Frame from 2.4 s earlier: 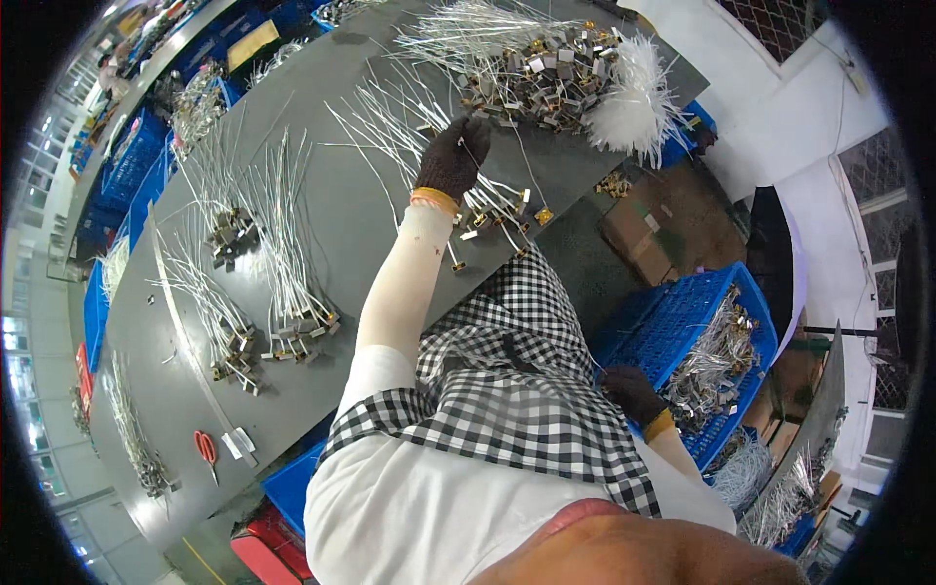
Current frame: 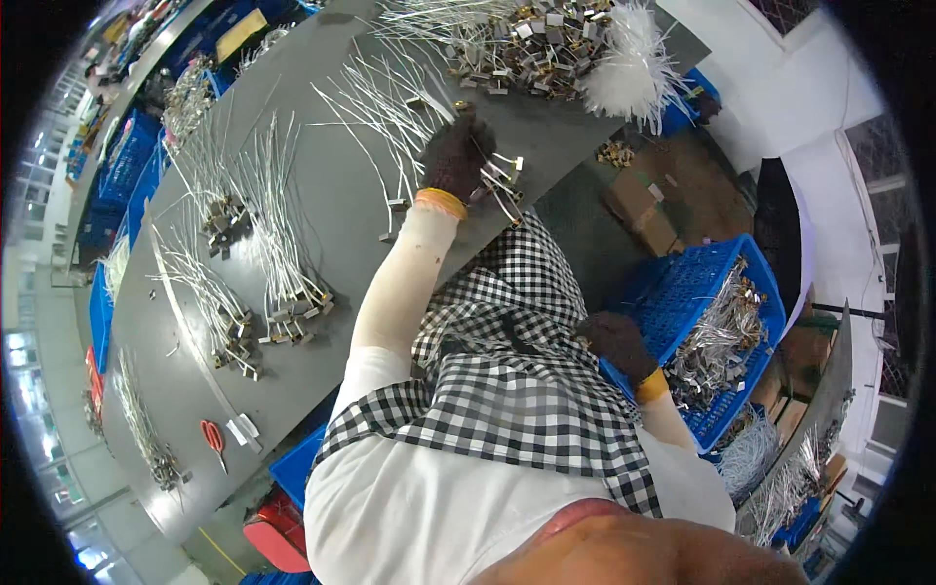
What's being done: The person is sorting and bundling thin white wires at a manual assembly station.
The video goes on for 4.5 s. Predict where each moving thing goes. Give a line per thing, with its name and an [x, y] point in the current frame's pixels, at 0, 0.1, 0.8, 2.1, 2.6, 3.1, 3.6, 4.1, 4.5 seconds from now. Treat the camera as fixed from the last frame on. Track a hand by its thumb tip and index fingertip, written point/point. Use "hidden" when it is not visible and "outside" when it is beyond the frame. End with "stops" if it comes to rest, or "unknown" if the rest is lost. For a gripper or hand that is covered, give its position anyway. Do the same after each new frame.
single thin white wire: hidden hidden hidden hidden hidden [517, 211] [584, 289] [587, 288] [580, 272]
left hand: [477, 126]/[485, 121] [448, 128]/[451, 118] [442, 134]/[454, 126] [415, 189]/[425, 190] [406, 168]/[419, 172] [460, 123]/[466, 122] [390, 109]/[385, 93] [385, 94]/[396, 81] [401, 106]/[401, 92]
right hand: [588, 336]/[580, 326] [593, 340]/[587, 339] [592, 337]/[586, 329] [476, 145]/[480, 130] [463, 117]/[470, 111] [529, 249]/[520, 232] [592, 337]/[589, 323] [593, 344]/[588, 331] [595, 337]/[590, 327]

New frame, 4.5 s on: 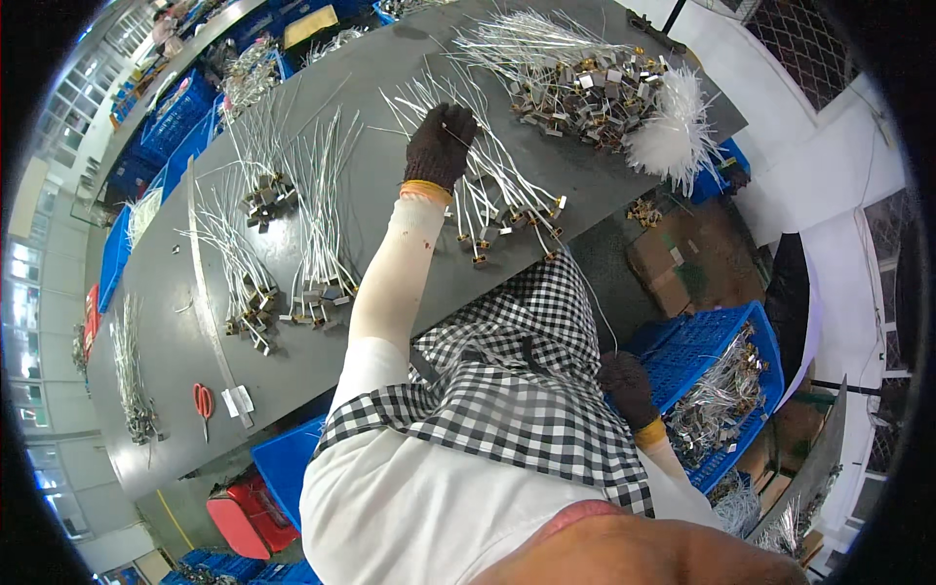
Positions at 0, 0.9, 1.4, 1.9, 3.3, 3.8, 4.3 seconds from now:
single thin white wire: [600, 310] [565, 277] [512, 231] [454, 163] hidden hidden hidden
left hand: [463, 128]/[465, 115] [512, 171]/[519, 162] [521, 231]/[526, 220] [509, 223]/[521, 218] [432, 211]/[425, 200] [427, 222]/[417, 211] [455, 226]/[448, 214]
right hand: [605, 373]/[602, 364] [570, 335]/[568, 317] [508, 266]/[503, 249] [499, 258]/[509, 217] [478, 133]/[476, 131] [508, 67]/[503, 60] [620, 82]/[614, 75]

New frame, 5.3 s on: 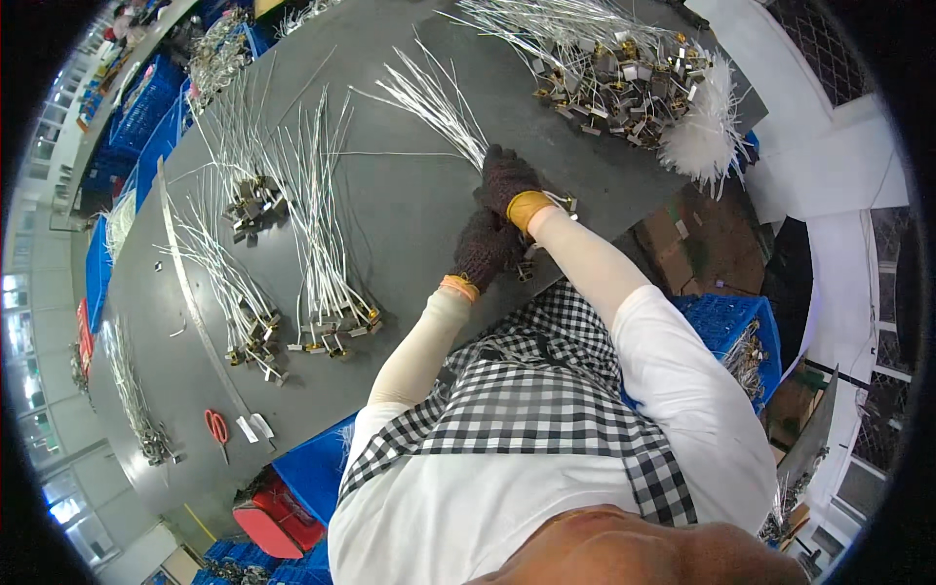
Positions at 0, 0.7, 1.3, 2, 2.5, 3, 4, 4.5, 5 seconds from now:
bundle of white wires with gold connectors: [480, 155] [529, 168] [564, 187] [496, 118] [501, 114] [519, 102] [533, 120] [502, 134] [524, 157]
left hand: [512, 225]/[500, 212] [483, 224]/[483, 214] [498, 213]/[489, 197] [548, 99]/[519, 35] [563, 41]/[567, 29] outside unknown
right hand: [478, 186]/[497, 163] [525, 174]/[516, 174] [566, 188]/[547, 187] [462, 138]/[453, 96] [454, 109]/[446, 86] [474, 44]/[467, 24] [472, 46]/[470, 12] [458, 83]/[456, 85] [503, 140]/[518, 102]

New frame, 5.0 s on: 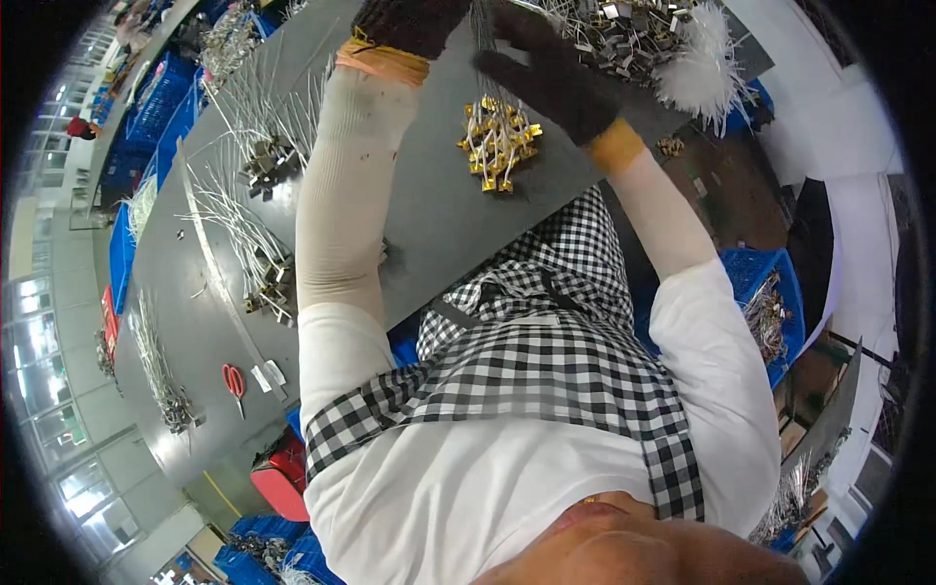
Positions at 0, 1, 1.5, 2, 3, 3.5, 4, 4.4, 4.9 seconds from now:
right hand: [480, 63]/[490, 30] [500, 217]/[486, 186] [522, 195]/[516, 178] [506, 190]/[500, 164] [495, 199]/[488, 170] [503, 186]/[508, 156] [505, 170]/[499, 139] [502, 191]/[493, 161] [495, 189]/[491, 171]

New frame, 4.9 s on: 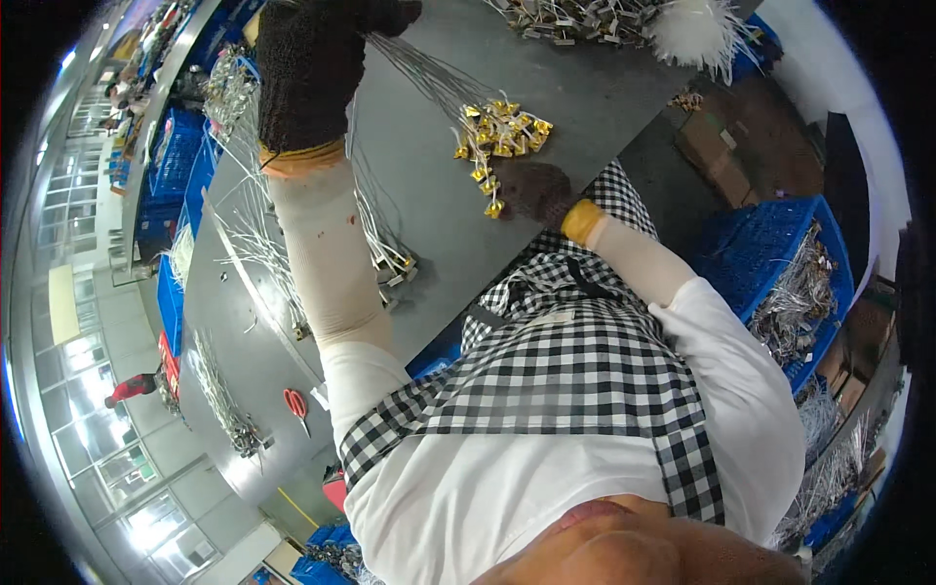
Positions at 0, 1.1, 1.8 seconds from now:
bundle of white wires with gold connectors: [424, 73] [412, 88] [421, 90]
right hand: [505, 188]/[497, 171] [510, 183]/[509, 155] [519, 155]/[517, 122]

